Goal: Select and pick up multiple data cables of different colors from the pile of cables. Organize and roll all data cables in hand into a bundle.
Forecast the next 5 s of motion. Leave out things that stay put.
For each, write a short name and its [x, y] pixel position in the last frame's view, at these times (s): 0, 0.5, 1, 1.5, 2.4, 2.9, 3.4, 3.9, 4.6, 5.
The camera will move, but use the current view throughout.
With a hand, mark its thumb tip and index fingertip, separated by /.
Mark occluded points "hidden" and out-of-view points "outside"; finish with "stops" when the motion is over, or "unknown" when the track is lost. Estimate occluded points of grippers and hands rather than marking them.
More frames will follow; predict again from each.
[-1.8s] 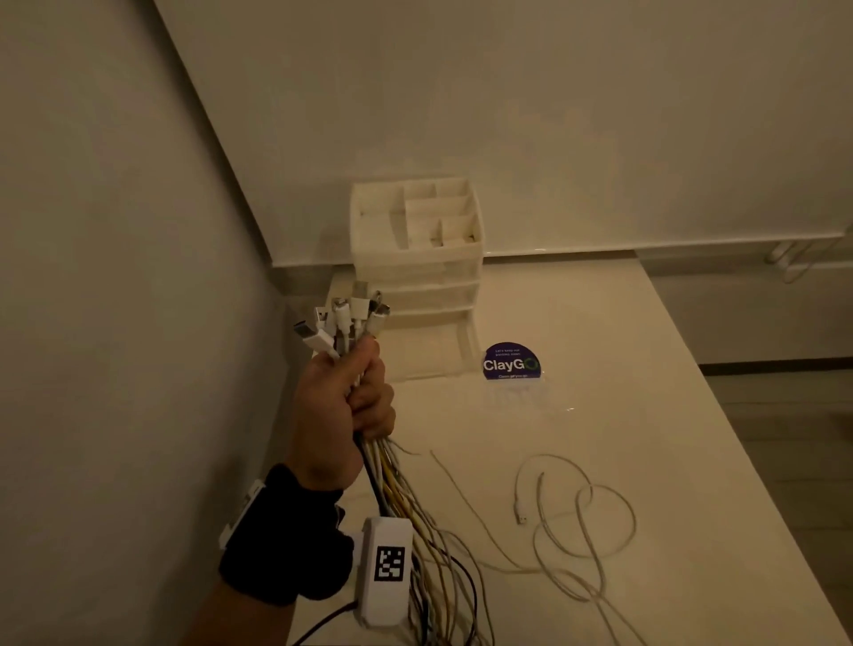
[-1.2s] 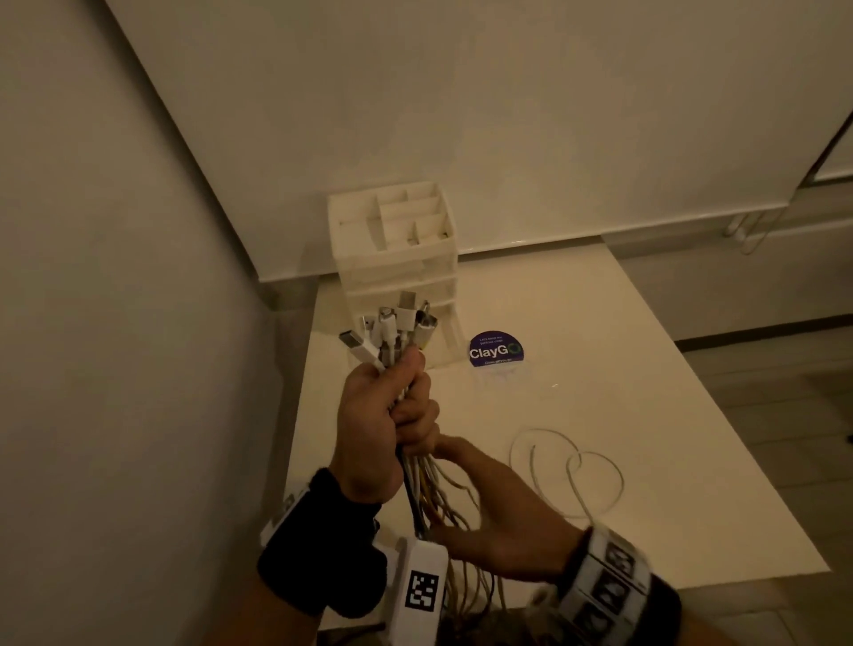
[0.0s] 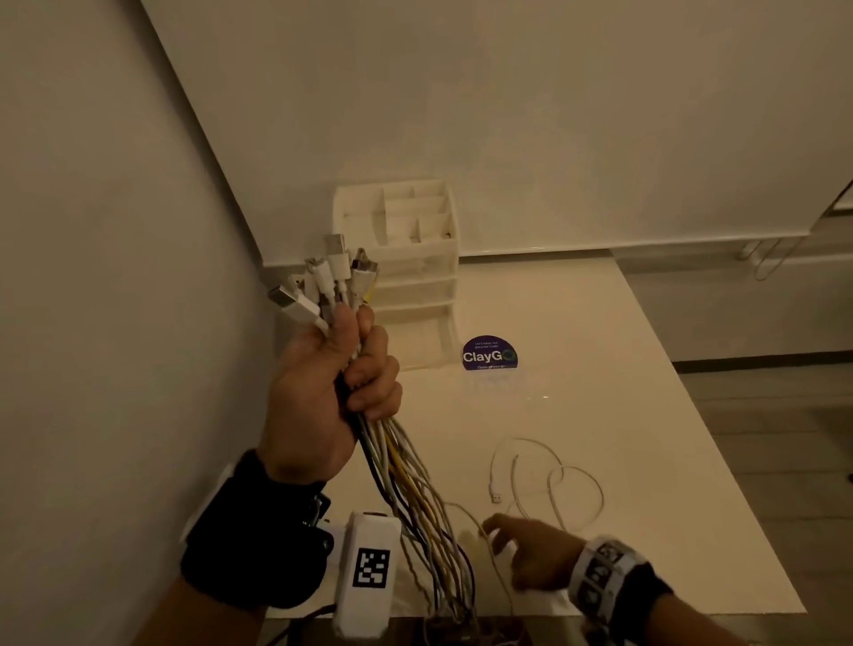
bundle of multicolored data cables: [380, 440] [437, 405] [485, 369] [470, 365] [274, 330] [473, 324] [349, 353] [423, 361] [420, 384] [430, 384]
single white data cable: [549, 484] [538, 467] [497, 327] [482, 350] [446, 362] [526, 423] [484, 354] [543, 389] [528, 373] [619, 431]
left hand: [353, 305]/[368, 336] [429, 299]/[426, 334] [499, 279]/[500, 318] [451, 267]/[485, 310] [241, 195]/[241, 238] [501, 338]/[505, 337] [362, 270]/[352, 312] [480, 323]/[476, 322] [423, 284]/[423, 318] [443, 275]/[413, 311]
right hand: [505, 578]/[478, 535] [533, 444]/[532, 451] [500, 323]/[497, 324] [481, 354]/[491, 349] [550, 394]/[583, 427] [499, 326]/[497, 365] [540, 381]/[536, 415] [578, 389]/[609, 414] [608, 423]/[608, 453] unknown

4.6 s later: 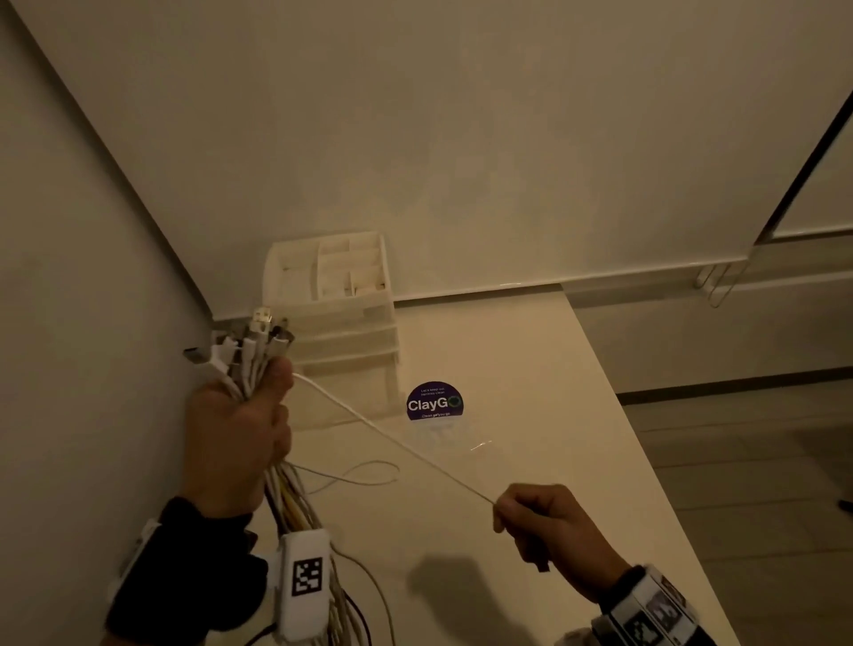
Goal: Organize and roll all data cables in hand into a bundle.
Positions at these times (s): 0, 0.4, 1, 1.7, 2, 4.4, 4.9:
bundle of multicolored data cables: [277, 473] [273, 478] [244, 488] [208, 470] [183, 489] hidden hidden
single white data cable: [407, 449] [477, 520] [296, 553] hidden hidden hidden hidden
left hand: [287, 364]/[284, 400] [291, 359]/[264, 397] [243, 352]/[239, 400] [93, 315]/[110, 371] [105, 325]/[93, 386] unknown

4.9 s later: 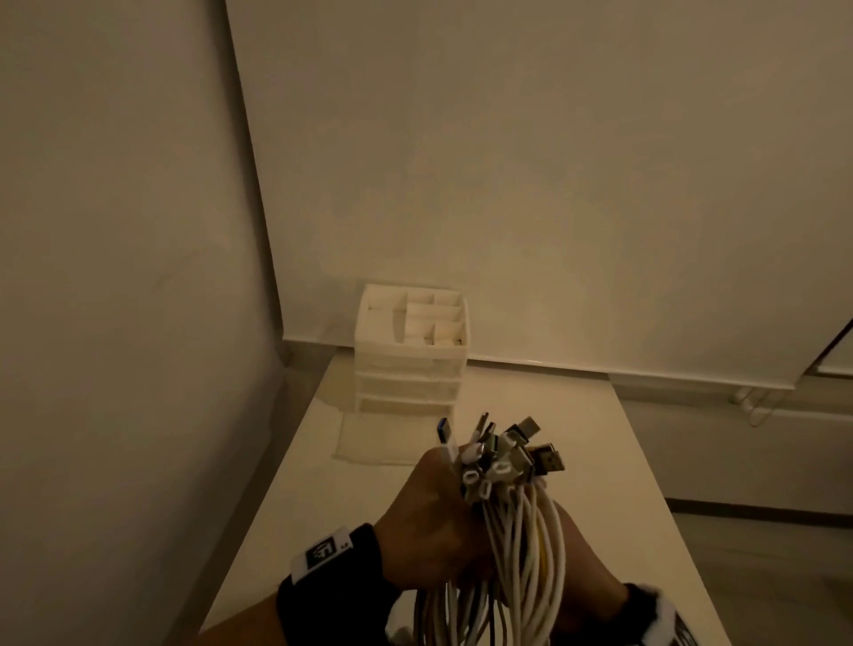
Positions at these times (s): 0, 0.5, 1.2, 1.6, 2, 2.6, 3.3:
bundle of multicolored data cables: hidden [476, 426] [482, 448] [459, 407] [465, 416] [432, 355] [368, 315]

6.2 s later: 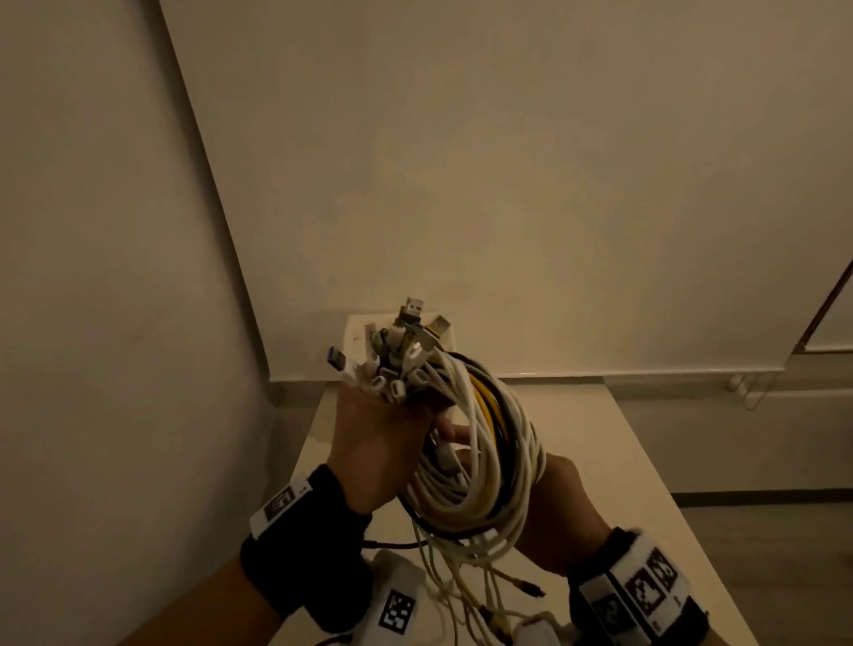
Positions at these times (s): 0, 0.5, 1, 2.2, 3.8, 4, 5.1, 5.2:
bundle of multicolored data cables: hidden [410, 375] [410, 374] [434, 484] hidden [448, 568] [446, 522] [450, 525]

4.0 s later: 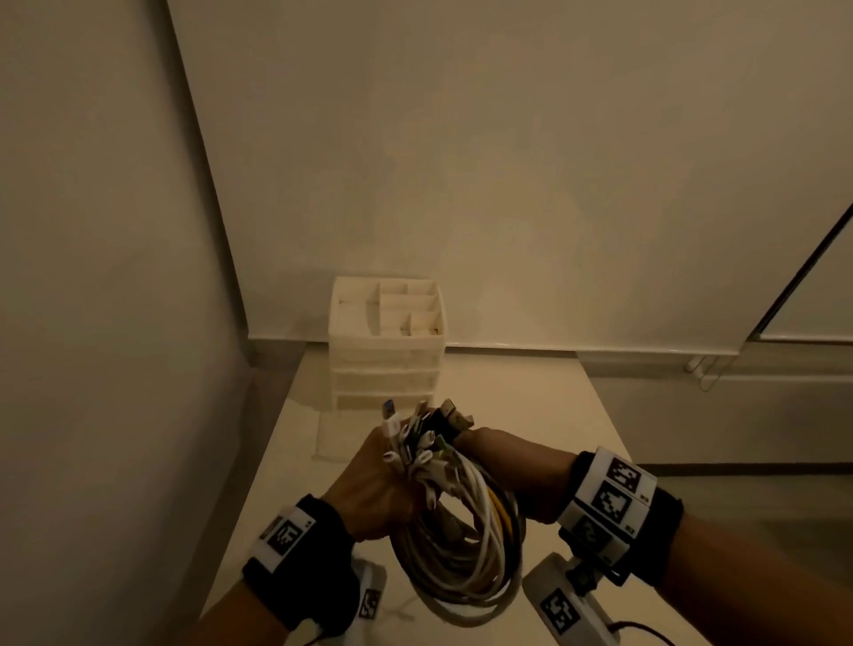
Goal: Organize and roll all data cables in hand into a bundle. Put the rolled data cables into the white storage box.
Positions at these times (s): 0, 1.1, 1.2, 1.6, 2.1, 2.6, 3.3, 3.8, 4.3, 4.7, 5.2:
bundle of multicolored data cables: [453, 519] [449, 477] [450, 481] [474, 497] [472, 494] [442, 447] [433, 426] [455, 492] [449, 490] [463, 500] [453, 447]
left hand: [450, 460]/[464, 435] [433, 446]/[433, 426] [431, 449]/[433, 433] [441, 464]/[448, 461] [469, 443]/[470, 422] [429, 417]/[425, 412] [430, 410]/[426, 392] [436, 441]/[433, 439] [434, 444]/[430, 414] [429, 443]/[456, 420] [436, 434]/[432, 414]
right hand: [446, 451]/[434, 476] [568, 434]/[510, 441] [565, 443]/[511, 445] [491, 436]/[469, 448] [476, 432]/[457, 451] [545, 392]/[520, 381] [497, 478]/[479, 431] [451, 448]/[448, 430] [443, 518]/[441, 455] [477, 509]/[449, 474] [551, 416]/[537, 371]

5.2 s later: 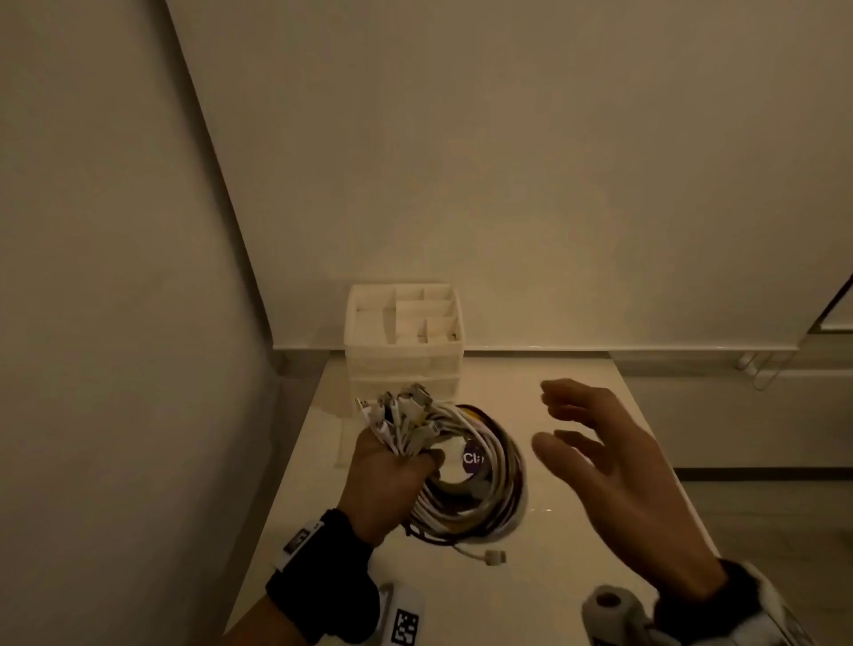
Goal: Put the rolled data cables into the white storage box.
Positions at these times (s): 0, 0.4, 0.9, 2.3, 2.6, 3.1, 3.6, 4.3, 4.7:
bundle of multicolored data cables: [457, 469] [444, 448] [441, 513] [405, 414] [400, 431] [400, 434] [398, 430] [402, 434] [404, 434]
left hand: [438, 455]/[434, 434] [436, 447]/[430, 418] [433, 507]/[425, 496] [388, 414]/[394, 396] [389, 427]/[393, 421] [391, 424]/[368, 419] [391, 423]/[352, 391] [377, 447]/[396, 422] [385, 449]/[392, 421]
right hand: [547, 449]/[536, 393] [467, 579]/[459, 539] [466, 494]/[456, 486] [424, 420]/[421, 405] [423, 439]/[418, 432] [424, 443]/[426, 405] [439, 444]/[419, 413] [418, 441]/[422, 414] [420, 446]/[414, 410]

